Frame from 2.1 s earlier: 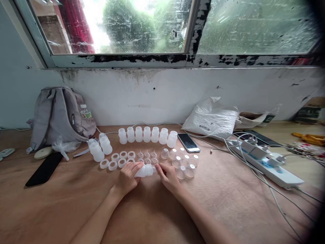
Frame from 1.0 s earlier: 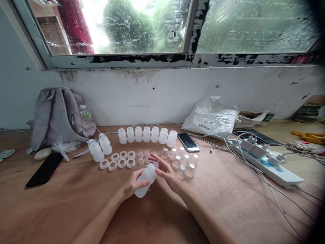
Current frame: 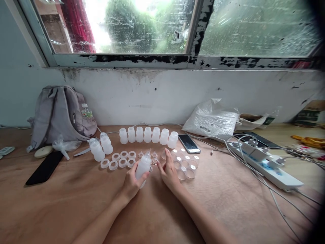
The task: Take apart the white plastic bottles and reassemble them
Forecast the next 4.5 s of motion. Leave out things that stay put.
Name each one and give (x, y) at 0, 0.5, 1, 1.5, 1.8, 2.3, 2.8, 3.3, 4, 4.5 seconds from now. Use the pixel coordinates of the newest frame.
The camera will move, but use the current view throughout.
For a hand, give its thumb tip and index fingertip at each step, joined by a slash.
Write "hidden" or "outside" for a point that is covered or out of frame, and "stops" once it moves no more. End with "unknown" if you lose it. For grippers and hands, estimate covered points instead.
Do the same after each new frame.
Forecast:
white plastic bottle: (142, 170) (144, 171) (147, 174) (148, 177) (148, 178) (148, 177) (149, 174) (149, 172) (129, 150) (116, 142)
white screw ring with clear teat: (147, 159) (149, 162) (153, 165) (156, 167) (156, 167) (155, 168) (155, 166) (149, 163) (127, 141) (114, 136)
clear plastic cap: (165, 155) (165, 157) (166, 156) (160, 162) (159, 163) (158, 164) (157, 162) (149, 159) (126, 135) (114, 131)
left hand: (147, 172)/(145, 163) (150, 175)/(146, 164) (152, 179)/(150, 167) (154, 180)/(153, 171) (154, 180)/(153, 170) (154, 180)/(153, 172) (154, 178)/(153, 168) (154, 181)/(147, 164) (129, 136)/(126, 133) (118, 131)/(115, 129)
right hand: (159, 162)/(165, 149) (162, 160)/(163, 153) (171, 158)/(173, 150) (163, 162)/(161, 155) (164, 163)/(161, 157) (162, 165)/(160, 159) (160, 166)/(159, 155) (161, 168)/(163, 153) (161, 166)/(158, 160) (160, 165)/(157, 162)

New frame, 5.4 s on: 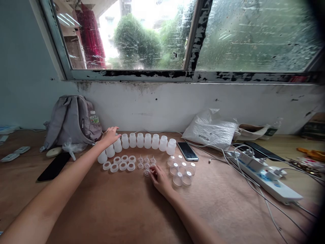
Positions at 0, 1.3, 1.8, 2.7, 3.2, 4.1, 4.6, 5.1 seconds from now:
white screw ring: (131, 167) (137, 169) (142, 179) (144, 177) (148, 175) (148, 178) (148, 177) (140, 173)
clear silicone teat: (147, 173) (142, 180) (142, 178) (143, 174) (147, 174) (148, 176) (148, 176) (143, 174)
left hand: (121, 135)/(120, 130) (137, 173)/(138, 166) (144, 185)/(146, 175) (142, 172)/(143, 174) (147, 179)/(149, 173) (145, 184)/(149, 176) (143, 181)/(147, 176) (140, 171)/(141, 170)
right hand: (151, 172)/(149, 170) (148, 177)/(145, 174) (153, 175)/(148, 171) (148, 179)/(145, 174) (150, 176)/(151, 171) (151, 179)/(149, 172) (149, 179)/(146, 175) (146, 175)/(145, 173)

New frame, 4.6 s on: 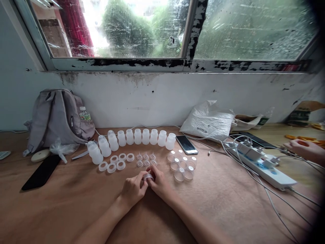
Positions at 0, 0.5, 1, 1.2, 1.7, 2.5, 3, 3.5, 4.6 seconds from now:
white plastic bottle: (122, 139) (122, 139) (122, 139) (122, 139) (122, 139) (126, 153) (138, 173) (141, 171) (142, 177)
white screw ring: (149, 176) (140, 172) (139, 175) (138, 173) (145, 167) (147, 165) (149, 163) (149, 166) (151, 174)
clear silicone teat: (149, 175) (144, 173) (143, 177) (141, 176) (148, 169) (151, 166) (153, 164) (154, 166) (155, 172)
left hand: (144, 181)/(148, 175) (140, 170)/(141, 168) (144, 175)/(142, 175) (142, 171)/(141, 175) (135, 152)/(133, 148) (128, 154)/(128, 152) (142, 173)/(137, 160) (145, 177)/(143, 163) (145, 183)/(148, 169)
right hand: (150, 178)/(147, 174) (147, 175)/(146, 172) (146, 179)/(147, 184) (145, 179)/(148, 185) (150, 172)/(151, 176) (155, 170)/(152, 171) (157, 168)/(154, 166) (159, 166)/(155, 164) (156, 167)/(162, 175)

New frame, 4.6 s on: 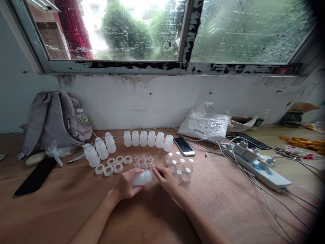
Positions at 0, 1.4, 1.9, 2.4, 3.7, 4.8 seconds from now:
white plastic bottle: (139, 180) (142, 183) (142, 177) (143, 176) (146, 178) (138, 175)
white screw ring: (148, 176) (149, 170) (148, 171) (149, 170) (153, 172) (143, 165)
clear silicone teat: (152, 174) (152, 167) (151, 167) (153, 168) (156, 169) (146, 160)
clear plastic cap: (177, 177) (177, 177) (174, 173) (171, 170) (157, 168) (146, 160)
left hand: (142, 186)/(145, 171) (148, 182)/(149, 179) (149, 184)/(146, 169) (149, 183)/(146, 170) (149, 186)/(148, 172) (140, 170)/(141, 166)
right hand: (153, 169)/(159, 177) (151, 173)/(148, 168) (161, 170)/(161, 165) (175, 171)/(174, 169) (159, 166)/(160, 169) (148, 165)/(148, 157)

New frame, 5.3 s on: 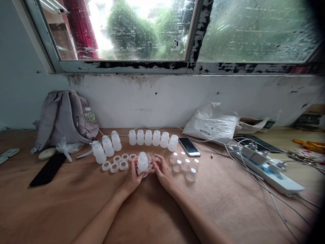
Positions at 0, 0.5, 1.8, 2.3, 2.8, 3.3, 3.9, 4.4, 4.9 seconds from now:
white plastic bottle: (143, 167) (146, 168) (126, 139) stops
white screw ring: (143, 160) (142, 159) (124, 134) stops
white screw ring: (123, 165) (123, 165) (123, 165) (123, 165) (126, 166) (128, 167) (146, 178) (147, 177) (147, 172)
clear silicone teat: (143, 156) (142, 154) hidden hidden (124, 130) stops
clear silicone teat: (155, 164) (155, 164) (155, 164) (155, 164) (156, 163) (146, 178) (147, 176) (147, 174) (147, 169)
clear plastic cap: (143, 157) (142, 155) (123, 130) stops
left hand: (146, 171)/(140, 158) (143, 157)/(143, 151) (125, 131)/(122, 130) (126, 131)/(123, 127) (132, 154)/(132, 149) (133, 167)/(132, 166) (149, 182)/(150, 172) (144, 171)/(146, 175) (144, 168)/(145, 165)
right hand: (154, 163)/(154, 156) (157, 162)/(156, 157) (160, 160)/(158, 157) (160, 163)/(158, 161) (159, 162)/(158, 162) (150, 174)/(148, 172) (155, 166)/(152, 167) (157, 171)/(150, 168) (151, 172)/(150, 171)

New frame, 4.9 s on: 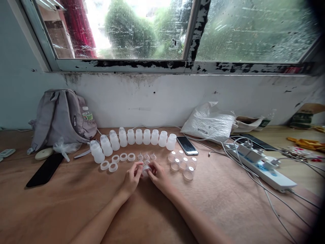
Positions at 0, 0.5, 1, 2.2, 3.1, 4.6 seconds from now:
white plastic bottle: (131, 137) (131, 137) (131, 137) (132, 136) (129, 146) (138, 166)
white screw ring: (145, 171) (147, 170) (146, 170) (149, 157) (150, 156) (147, 163)
clear silicone teat: (145, 168) (147, 169) (146, 169) (153, 159) (154, 158) (152, 162)
left hand: (142, 167)/(144, 164) (145, 175)/(147, 172) (143, 172)/(145, 169) (136, 139)/(132, 133) (129, 148)/(130, 146) (135, 169)/(138, 160)
right hand: (149, 170)/(148, 170) (150, 172)/(150, 169) (147, 171)/(146, 168) (155, 162)/(154, 166) stops

